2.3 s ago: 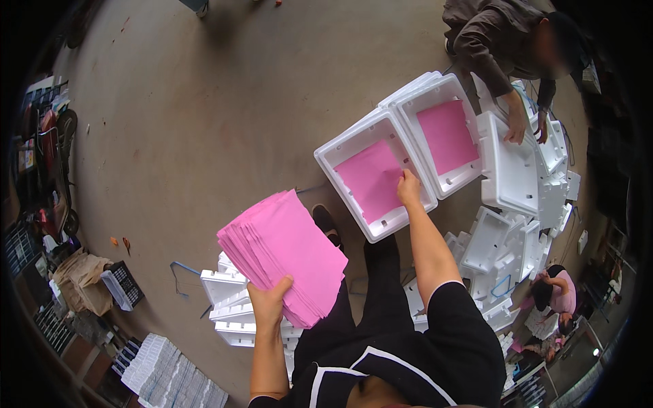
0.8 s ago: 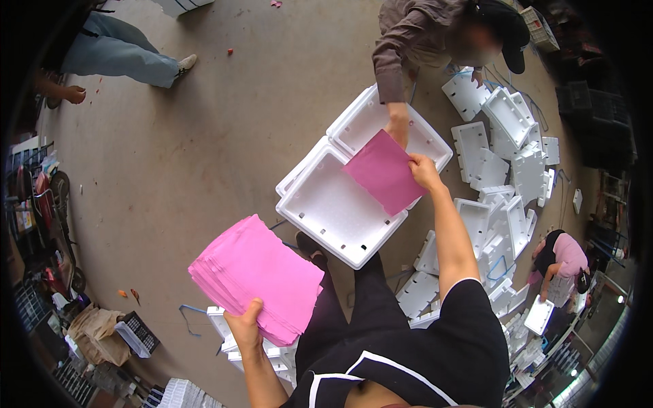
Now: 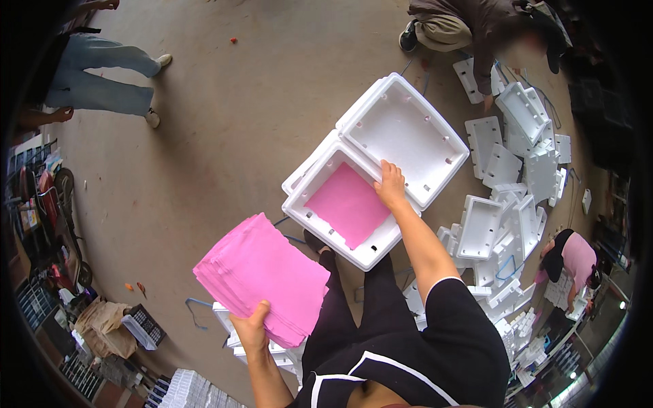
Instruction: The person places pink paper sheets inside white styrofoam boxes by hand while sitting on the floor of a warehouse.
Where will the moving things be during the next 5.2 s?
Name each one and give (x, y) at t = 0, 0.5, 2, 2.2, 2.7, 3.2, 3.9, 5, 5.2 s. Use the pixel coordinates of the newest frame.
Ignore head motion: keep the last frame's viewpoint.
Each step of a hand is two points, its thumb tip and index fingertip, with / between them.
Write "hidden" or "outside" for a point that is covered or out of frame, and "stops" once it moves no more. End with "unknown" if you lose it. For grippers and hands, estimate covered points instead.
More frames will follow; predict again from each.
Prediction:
stack of pink paper sheets: (262, 278) (264, 280) (289, 268) (279, 276) (251, 309) (239, 319) (253, 316) (290, 294) (295, 284)
pink paper sheet: hidden hidden hidden hidden (293, 289) (344, 224) (352, 207) stops
left hand: (264, 301)/(250, 286) (270, 299)/(260, 286) (294, 285)/(286, 274) (290, 290)/(285, 278) (265, 322)/(263, 311) (243, 334)/(238, 321) (256, 331)/(252, 319) (293, 306)/(292, 300) (296, 298)/(295, 294)
right hand: (375, 182)/(383, 160) (347, 199)/(352, 177) (393, 156)/(392, 143) (318, 279)/(310, 256) (303, 319)/(282, 301) (367, 216)/(365, 214) (383, 189)/(396, 167) (440, 145)/(438, 143) (431, 143)/(437, 132)

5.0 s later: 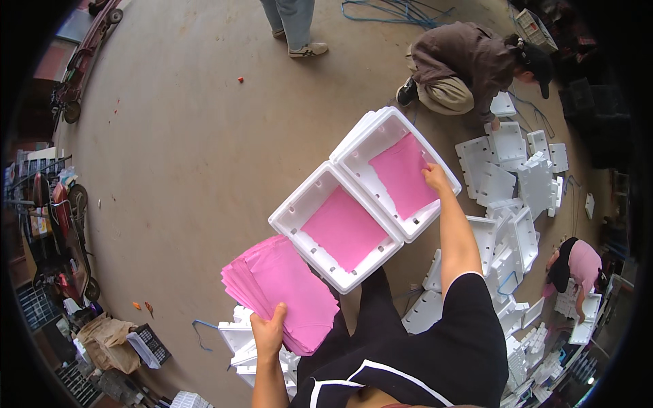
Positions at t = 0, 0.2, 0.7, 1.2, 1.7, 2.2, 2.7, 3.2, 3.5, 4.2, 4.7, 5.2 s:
stack of pink paper sheets: (280, 292) (285, 285) (243, 305) (209, 338) (211, 340) (204, 325) (245, 322) (237, 318) (233, 324) (270, 311) (277, 306) (260, 314)
pink paper sheet: hidden hidden hidden hidden hidden (235, 312) (349, 237) stops
left hand: (282, 302)/(282, 299) (285, 297)/(285, 295) (254, 312)/(262, 306) (210, 342)/(228, 336) (221, 347)/(227, 336) (229, 338)/(231, 329) (239, 330)/(235, 313) (241, 328)/(244, 316) (237, 333)/(240, 318) (266, 324)/(270, 315) (268, 317)/(270, 313) (257, 324)/(258, 316)
right hand: (421, 169)/(421, 167) (412, 168)/(417, 157) (274, 319)/(266, 288) (234, 368)/(231, 316) (241, 358)/(231, 325) (249, 342)/(234, 322) (369, 236)/(363, 231) (276, 307)/(271, 289) (260, 335)/(256, 307) (426, 172)/(418, 165) (384, 202)/(394, 175) (379, 226)/(392, 200)

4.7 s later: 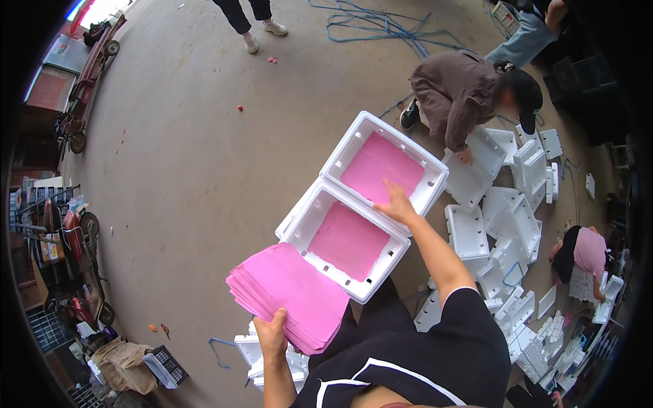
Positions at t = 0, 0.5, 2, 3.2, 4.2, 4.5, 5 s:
stack of pink paper sheets: (289, 296) (274, 303) (246, 324) (267, 318) (283, 310) (281, 311) (271, 320)
pink paper sheet: hidden hidden (260, 288) (344, 254) stops
left hand: (281, 305)/(283, 303) (271, 311)/(272, 306) (243, 331)/(246, 321) (276, 326)/(283, 325) (278, 319)/(283, 315) (279, 317)/(288, 321) (279, 326)/(288, 326)
right hand: (380, 205)/(386, 180) (378, 227)/(387, 203) (285, 325)/(269, 311) (291, 340)/(291, 301) (423, 174)/(424, 165) (343, 256)/(339, 240) (293, 348)/(297, 301)

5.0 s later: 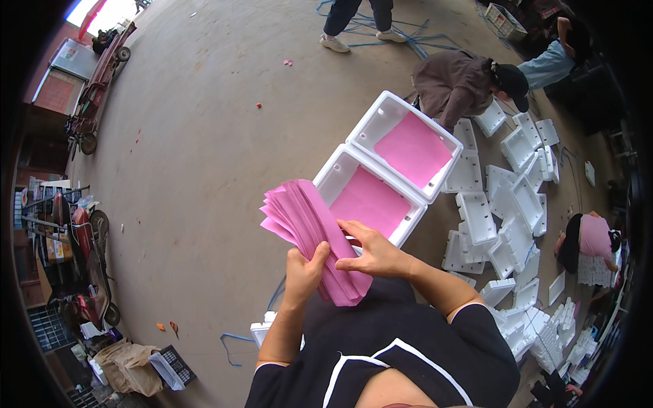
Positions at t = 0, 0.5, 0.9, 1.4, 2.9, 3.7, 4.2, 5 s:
stack of pink paper sheets: (314, 238) (312, 239) (306, 245) (286, 246) (248, 244) (245, 283) (292, 252) (330, 228)
pink paper sheet: hidden hidden (341, 230) (344, 222) (391, 292) (366, 206) (374, 203) (374, 203)
left hand: (324, 240)/(330, 245) (323, 242)/(326, 243) (309, 249)/(311, 253) (276, 256)/(279, 250) (222, 253)/(227, 236) (232, 291)/(233, 275) (299, 258)/(304, 252) (322, 237)/(322, 234)
right hand: (336, 264)/(337, 222) (341, 258)/(330, 224) (352, 242)/(336, 233) (374, 237)/(361, 229) (415, 321)/(409, 307) (378, 189)/(382, 178) (319, 274)/(317, 239) (425, 128)/(419, 125)

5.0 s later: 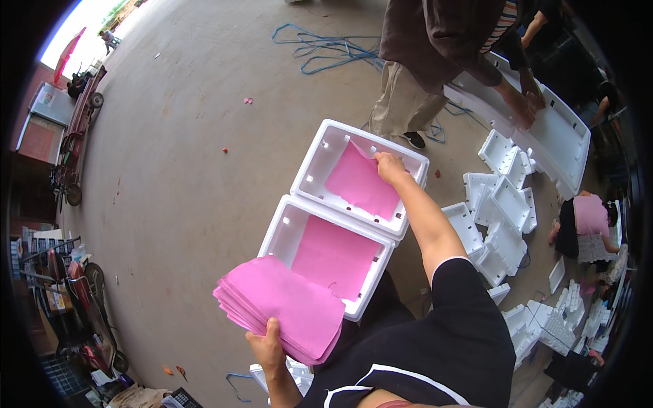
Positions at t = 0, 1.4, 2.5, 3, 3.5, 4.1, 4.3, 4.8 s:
stack of pink paper sheets: (280, 307) hidden (250, 352) (239, 352) (244, 342) (252, 328) (256, 326) (259, 325)
pink paper sheet: hidden hidden outside (317, 269) (257, 368) stops
pink paper sheet: hidden hidden hidden hidden hidden (298, 275) (364, 176) (364, 183)
left hand: (271, 318)/(273, 312) (278, 311)/(279, 295) (265, 360)/(265, 352) (240, 357)/(244, 352) (239, 348)/(247, 340) (247, 337)/(255, 341) (253, 335)/(260, 337) (258, 331)/(262, 327)
right hand: (381, 163)/(374, 159) (264, 365)/(259, 341) (294, 369)/(278, 350) (343, 236)/(342, 233) (268, 344)/(261, 322) (340, 248)/(325, 245) (391, 151)/(385, 148) (345, 213)/(340, 197)

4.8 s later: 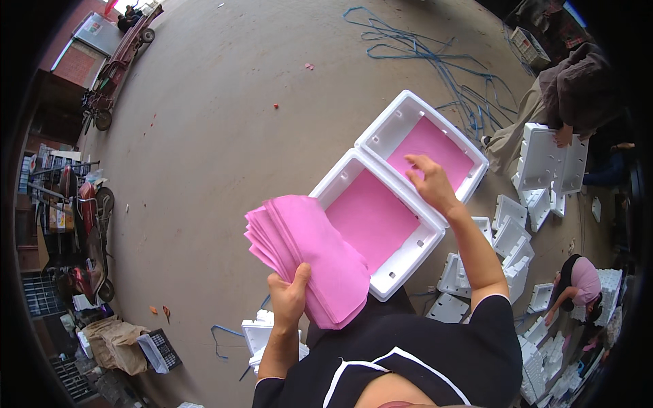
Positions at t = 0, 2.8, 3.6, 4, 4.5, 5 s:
stack of pink paper sheets: (308, 258) (226, 282) (276, 255) (277, 267) (284, 259) (311, 256)
pink paper sheet: hidden (409, 260) (380, 222) stops
pink paper sheet: hidden hidden hidden hidden (313, 260) (436, 149)
left hand: (306, 263)/(309, 261) (213, 292)/(215, 281) (268, 261)/(267, 249) (265, 264)/(275, 256) (300, 273)/(301, 263) (305, 265)/(308, 266)
right hand: (410, 177)/(408, 162) (449, 260)/(435, 240) (289, 275)/(296, 243) (298, 290)/(298, 254) (316, 296)/(309, 259) (470, 131)/(460, 123)

